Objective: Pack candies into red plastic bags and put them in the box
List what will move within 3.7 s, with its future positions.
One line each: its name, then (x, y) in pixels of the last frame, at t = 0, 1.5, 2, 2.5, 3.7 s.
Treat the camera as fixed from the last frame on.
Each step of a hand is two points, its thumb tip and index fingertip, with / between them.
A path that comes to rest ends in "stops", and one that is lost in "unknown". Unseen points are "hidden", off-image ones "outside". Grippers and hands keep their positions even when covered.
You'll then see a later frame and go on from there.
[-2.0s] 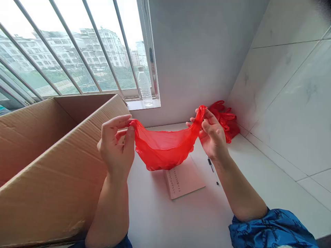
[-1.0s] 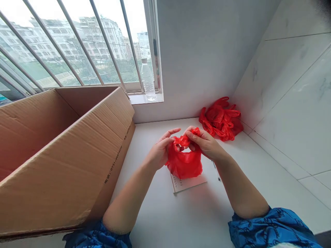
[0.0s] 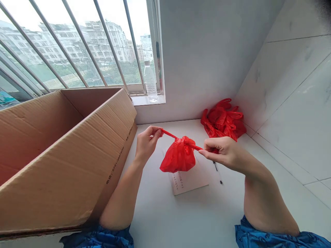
red plastic bag: (178, 156) (180, 159) (181, 158) (176, 164) (179, 166)
left hand: (162, 131)/(164, 132) (178, 151)/(182, 147) (178, 149)/(175, 153) (170, 150)/(171, 145) (175, 163)/(172, 149)
right hand: (201, 153)/(217, 158) (182, 161)/(180, 146) (182, 167)/(180, 171) (177, 170)/(177, 149) (179, 165)/(176, 155)

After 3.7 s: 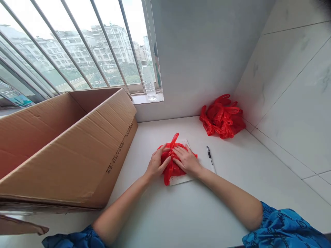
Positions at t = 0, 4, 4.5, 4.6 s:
red plastic bag: (173, 160) (56, 136) stops
red plastic bag: hidden (197, 116) (173, 148) (176, 148)
right hand: (174, 158)/(172, 149) (199, 118)/(198, 117) (186, 145)/(189, 151) (182, 144)/(186, 148)

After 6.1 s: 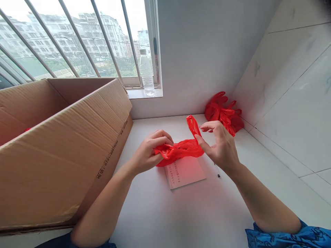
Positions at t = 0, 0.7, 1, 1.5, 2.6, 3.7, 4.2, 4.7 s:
red plastic bag: (179, 150) (178, 157) (180, 157) (177, 158) stops
dark red candy packet with gold print: hidden hidden hidden (179, 152) (176, 149) (180, 148) (178, 143) (179, 144)
left hand: (167, 149)/(173, 154) (164, 155)/(156, 162) (167, 155)/(160, 160) (165, 166)/(163, 148) (170, 138)/(169, 147) (172, 147)/(176, 136) (171, 144)/(164, 150) (172, 143)/(164, 152)
right hand: (197, 137)/(199, 132) (194, 175)/(187, 150) (184, 157)/(182, 150) (188, 162)/(184, 146) (183, 143)/(186, 149) (181, 149)/(179, 134) (184, 139)/(183, 144) (186, 137)/(187, 146)

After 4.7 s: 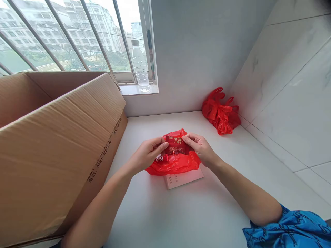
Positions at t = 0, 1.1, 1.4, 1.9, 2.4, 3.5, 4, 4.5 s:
left hand: (168, 143)/(160, 153) (169, 144)/(163, 154) (170, 144)/(164, 155) (169, 144)/(164, 154) (170, 145)/(165, 155) (175, 154)/(166, 157) (175, 154)/(167, 155) (172, 154)/(172, 151)
right hand: (184, 137)/(184, 145) (178, 153)/(178, 142) (179, 153)/(178, 143) (181, 150)/(178, 144) (184, 149)/(178, 147) (182, 147)/(179, 148) stops

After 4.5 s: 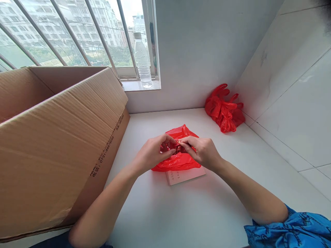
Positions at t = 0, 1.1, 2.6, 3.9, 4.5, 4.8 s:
left hand: (174, 150)/(174, 147) (172, 143)/(171, 148) (177, 149)/(176, 145) (180, 155)/(178, 146) (177, 153)/(176, 144) (178, 153)/(175, 144)

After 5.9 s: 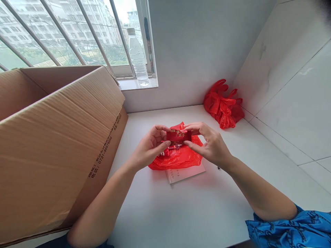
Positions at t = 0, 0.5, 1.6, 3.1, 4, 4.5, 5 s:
dark red candy packet with gold print: (179, 136) (182, 135) (180, 153) stops
red and white candy packet: (163, 153) (163, 153) (173, 143) (177, 145) (177, 145) (172, 145) (176, 144)
left hand: (171, 142)/(170, 133) (165, 141)/(167, 133) (171, 141)/(168, 144) (175, 140)/(170, 146) (172, 137)/(169, 147) (172, 138)/(174, 137) (168, 133)/(169, 140)
right hand: (188, 142)/(186, 131) (190, 140)/(185, 133) (177, 147)/(177, 143) (185, 138)/(186, 151) (184, 136)/(186, 150) (177, 154)/(173, 139) (181, 144)/(178, 144)

